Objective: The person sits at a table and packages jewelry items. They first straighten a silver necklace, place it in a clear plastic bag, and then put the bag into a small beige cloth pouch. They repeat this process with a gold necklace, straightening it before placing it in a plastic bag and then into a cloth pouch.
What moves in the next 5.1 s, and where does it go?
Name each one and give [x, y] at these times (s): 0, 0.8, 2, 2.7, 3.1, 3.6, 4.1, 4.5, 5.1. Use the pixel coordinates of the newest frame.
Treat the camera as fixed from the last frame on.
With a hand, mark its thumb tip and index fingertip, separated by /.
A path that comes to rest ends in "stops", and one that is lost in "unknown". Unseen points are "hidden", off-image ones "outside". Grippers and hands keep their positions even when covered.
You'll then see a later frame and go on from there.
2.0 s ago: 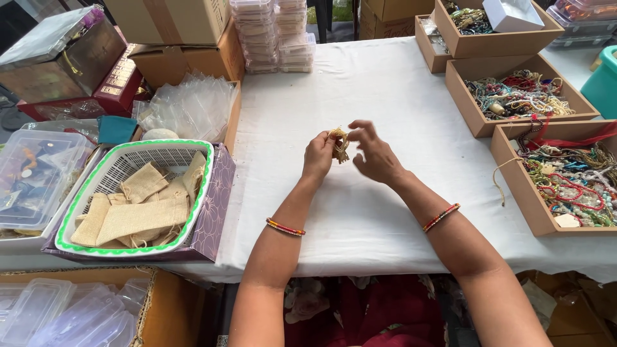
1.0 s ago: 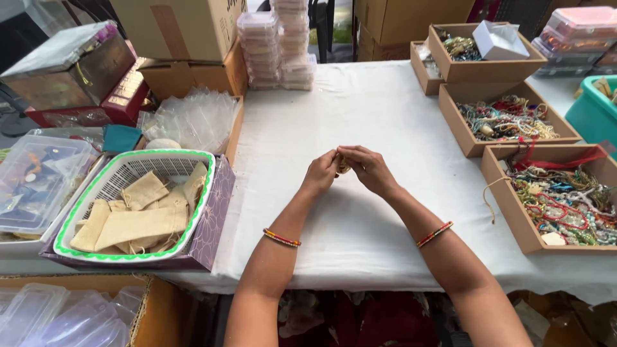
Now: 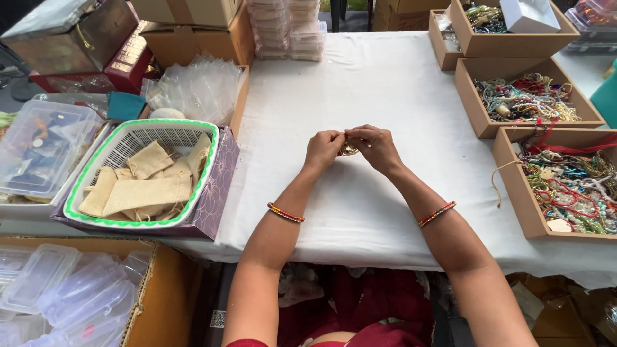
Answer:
coiled gold necklace: [349, 147] [350, 145] [355, 150] [353, 152] [355, 150] [364, 144] [367, 128] [361, 144] [358, 148]
small clear plastic bag: hidden hidden hidden hidden [217, 28] [330, 112] [339, 118] stops
left hand: [343, 136]/[345, 143] [347, 136]/[350, 131] [270, 82]/[252, 70] [211, 86]/[208, 74] [237, 39]/[234, 31] [347, 132]/[345, 127] [350, 152]/[352, 138] [349, 146]/[353, 135] [349, 152]/[358, 131]
right hand: [350, 140]/[345, 133] [353, 136]/[348, 128] [356, 142]/[347, 137] [352, 144]/[344, 139] [354, 141]/[346, 136] [363, 136]/[357, 129] [374, 121]/[365, 109] [363, 136]/[361, 132] [358, 143]/[361, 142]

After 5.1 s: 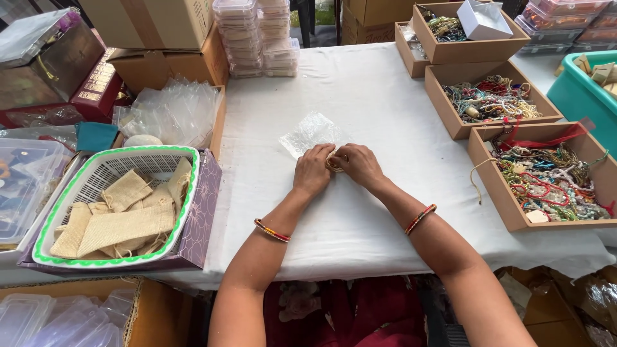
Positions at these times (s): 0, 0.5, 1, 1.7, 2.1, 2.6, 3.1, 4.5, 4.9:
coiled gold necklace: [334, 164] hidden hidden [347, 123] [341, 145] [331, 151] [329, 160] [328, 154] [340, 149]
small clear plastic bag: [313, 137] [309, 138] [305, 142] [331, 112] [336, 122] [346, 137] [341, 146] [351, 143] [348, 128]
left hand: [325, 168]/[332, 146] [322, 166]/[335, 146] [318, 161]/[331, 143] [299, 127]/[280, 115] [306, 128]/[292, 120] [330, 144]/[332, 136] [312, 137]/[317, 129] [310, 145]/[320, 148] [345, 159]/[328, 135]
right hand: [333, 159]/[336, 157] [331, 169]/[328, 162] [324, 176]/[322, 157] [350, 112]/[350, 111] [353, 105]/[354, 107] [372, 125]/[382, 104] [362, 142]/[361, 139] [394, 126]/[385, 115] [356, 148]/[351, 146]

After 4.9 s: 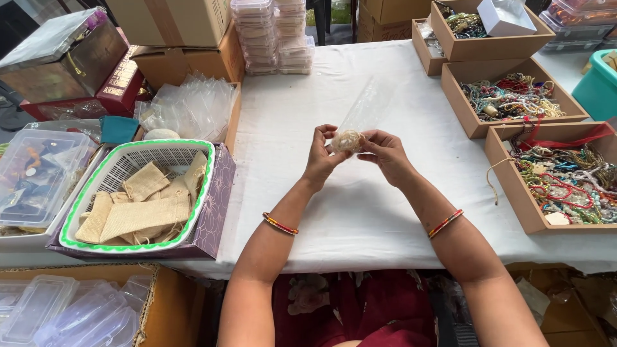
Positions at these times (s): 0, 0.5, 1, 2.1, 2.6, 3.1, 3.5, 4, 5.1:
coiled gold necklace: [347, 142] [349, 156] [347, 162] [348, 156] [346, 153] [355, 144] [341, 145] [340, 139] [341, 138]
small clear plastic bag: [356, 120] [352, 133] [347, 154] [349, 153] [346, 153] [351, 146] [339, 147] [338, 139] [339, 140]
small beige cloth pouch: [145, 182] [145, 182] [145, 182] [145, 182] [145, 182] [145, 182] [145, 182] [145, 182] [171, 41]
left hand: [352, 151]/[336, 128] [343, 143]/[347, 143] [339, 147]/[343, 145] [339, 144]/[346, 142] [329, 145]/[339, 141] [342, 146]/[344, 142] [333, 143]/[333, 135] [325, 141]/[326, 132] [178, 67]/[176, 47]
right hand: [363, 140]/[359, 139] [362, 142]/[359, 138] [366, 148]/[356, 144] [356, 147]/[350, 141] [345, 166]/[343, 145] [355, 147]/[353, 142] [343, 145]/[344, 127] [340, 142]/[340, 134] [338, 139]/[340, 134]

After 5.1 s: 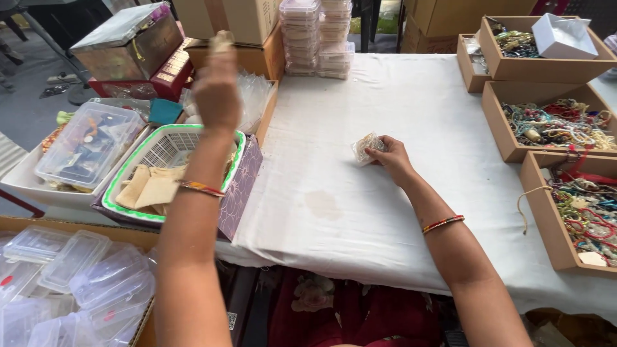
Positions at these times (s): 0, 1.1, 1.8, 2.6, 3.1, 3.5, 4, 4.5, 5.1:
small clear plastic bag: [367, 149] [383, 157] [368, 156] hidden hidden hidden hidden hidden hidden
small beige cloth pouch: [222, 44] [359, 145] [358, 137] [358, 137] [363, 135] [360, 132] [357, 128] [350, 129] [367, 118]
left hand: [226, 67]/[226, 49] [353, 149]/[355, 149] [360, 150]/[363, 145] [364, 151]/[366, 145] [362, 149]/[367, 136] [364, 151]/[373, 134] [353, 133]/[336, 130] [358, 140]/[352, 132] [364, 140]/[347, 128]
right hand: [366, 148]/[369, 144] [371, 159]/[375, 152] [372, 153]/[371, 153] [370, 157]/[372, 157] [369, 152]/[373, 150] [370, 153]/[372, 150] [367, 153]/[370, 147] [358, 162]/[356, 155] [373, 147]/[372, 140]

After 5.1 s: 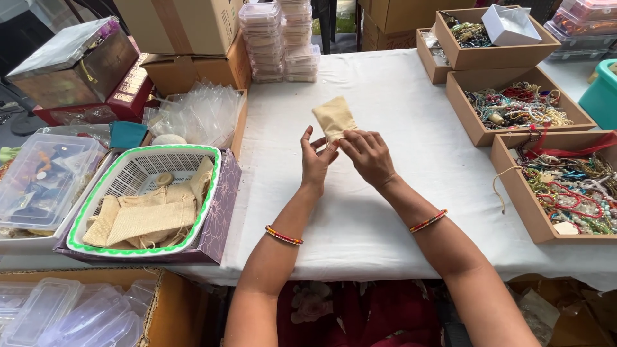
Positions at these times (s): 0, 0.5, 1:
small beige cloth pouch: [335, 119] [343, 136] [334, 145]
left hand: [334, 139]/[315, 129] [328, 149]/[328, 146] [326, 147]/[322, 148]
right hand: [343, 145]/[341, 139] [341, 152]/[339, 151] [341, 153]/[333, 148]

